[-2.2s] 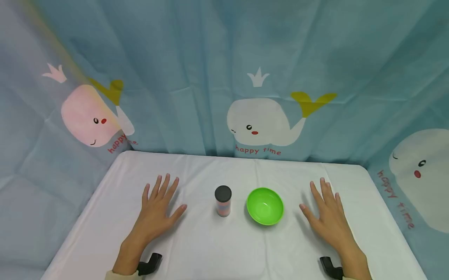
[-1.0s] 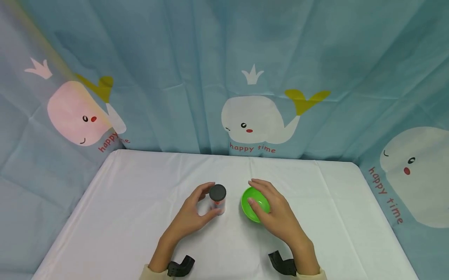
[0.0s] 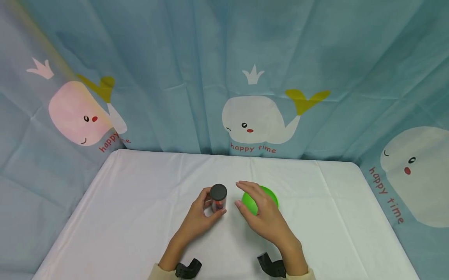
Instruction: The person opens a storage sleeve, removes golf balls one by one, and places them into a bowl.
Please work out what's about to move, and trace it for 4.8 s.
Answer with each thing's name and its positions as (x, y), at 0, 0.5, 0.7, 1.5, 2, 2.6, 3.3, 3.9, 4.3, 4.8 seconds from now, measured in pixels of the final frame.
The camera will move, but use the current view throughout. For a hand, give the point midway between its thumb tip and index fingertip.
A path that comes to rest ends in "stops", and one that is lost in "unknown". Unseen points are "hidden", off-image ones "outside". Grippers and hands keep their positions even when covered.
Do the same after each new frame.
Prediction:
black sleeve cap: (218, 192) (218, 192) (223, 196) (233, 201) (235, 200) (233, 204) stops
blue golf ball: (218, 207) (218, 207) (216, 206) (215, 202) (214, 202) (212, 204) (212, 205) stops
orange golf ball: hidden hidden (213, 209) (207, 205) (205, 206) hidden hidden hidden hidden (198, 199)
left hand: (218, 202) (218, 203) (219, 204) (216, 205) (214, 205) (211, 207) stops
right hand: (231, 196) (231, 195) (231, 195) (224, 201) (224, 203) (224, 209) stops

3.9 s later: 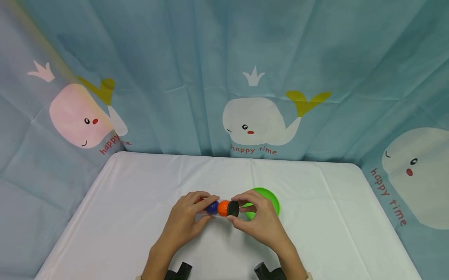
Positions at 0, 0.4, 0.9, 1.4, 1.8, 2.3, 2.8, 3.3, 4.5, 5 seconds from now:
clear plastic sleeve: (215, 208) (214, 208) (213, 208) (212, 208) (212, 208) (213, 209) (213, 209) (211, 208) (205, 208) (205, 208)
black sleeve cap: (234, 208) (232, 208) (231, 210) (231, 210) (231, 210) (232, 211) (233, 212) (234, 207) (225, 208) (224, 209)
orange golf ball: (224, 208) (223, 208) (222, 208) (221, 209) (221, 209) (222, 209) (223, 210) (220, 208) (214, 207) (215, 207)
blue golf ball: (212, 208) (210, 208) (210, 207) (209, 208) (209, 208) (209, 208) (210, 209) (207, 207) (201, 208) (202, 207)
orange golf ball: hidden hidden (199, 201) (198, 201) (198, 201) (199, 202) (199, 202) hidden (192, 212) (193, 211)
right hand: (225, 212) (224, 212) (223, 213) (224, 214) (223, 214) (223, 214) (225, 215) (226, 210) (215, 211) (210, 215)

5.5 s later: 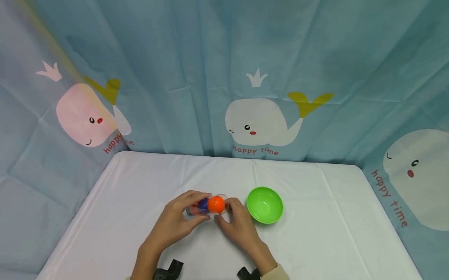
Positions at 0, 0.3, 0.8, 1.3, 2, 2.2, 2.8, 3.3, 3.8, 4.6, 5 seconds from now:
orange golf ball: (216, 205) (215, 204) (216, 204) (215, 202) (218, 201) (219, 202) (221, 203) (222, 204) (221, 202) (222, 202) (227, 204)
orange golf ball: (194, 209) (194, 209) (194, 209) (194, 208) (195, 208) (195, 207) (193, 202) (192, 198) stops
right hand: (214, 213) (216, 212) (217, 210) (214, 209) (223, 206) stops

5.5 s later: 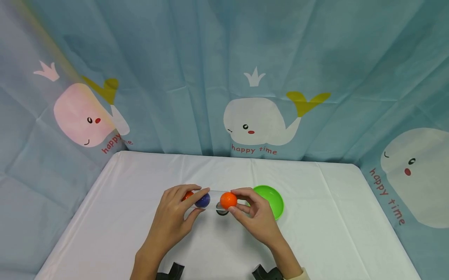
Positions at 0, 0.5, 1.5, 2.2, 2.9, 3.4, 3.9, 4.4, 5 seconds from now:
orange golf ball: (229, 201) (235, 197) (257, 190) (266, 190) (265, 194) (265, 195) (265, 196) (260, 208) (260, 208)
orange golf ball: (187, 197) (187, 201) (189, 206) stops
right hand: (225, 203) (232, 200) (255, 192) (263, 191) (260, 195) (260, 195) (260, 198) (263, 195) (261, 194)

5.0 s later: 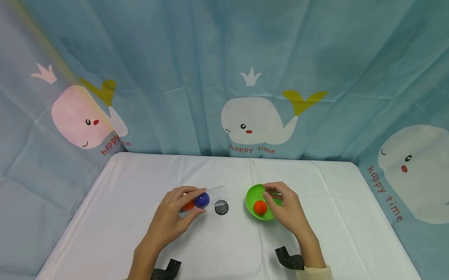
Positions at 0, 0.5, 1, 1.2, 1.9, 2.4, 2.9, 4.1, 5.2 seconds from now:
blue golf ball: (201, 200) (204, 201) (204, 200) (204, 200) (204, 200) (203, 199) (216, 200) (232, 199) (259, 187)
orange golf ball: (189, 205) (190, 203) (189, 198) (189, 198) (189, 198) (188, 197) (198, 198) (186, 197) (188, 197)
right hand: (259, 193) (246, 196) (235, 200) (230, 200) (224, 203) (223, 204) (222, 204) (230, 201) (256, 189)

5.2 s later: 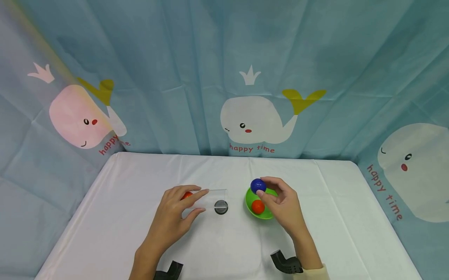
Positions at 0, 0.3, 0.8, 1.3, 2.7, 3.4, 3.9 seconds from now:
blue golf ball: (258, 187) (262, 186) (266, 187) (265, 189) (257, 197) stops
right hand: (256, 188) (259, 188) (261, 190) (260, 191) (260, 190) (252, 191) (239, 198)

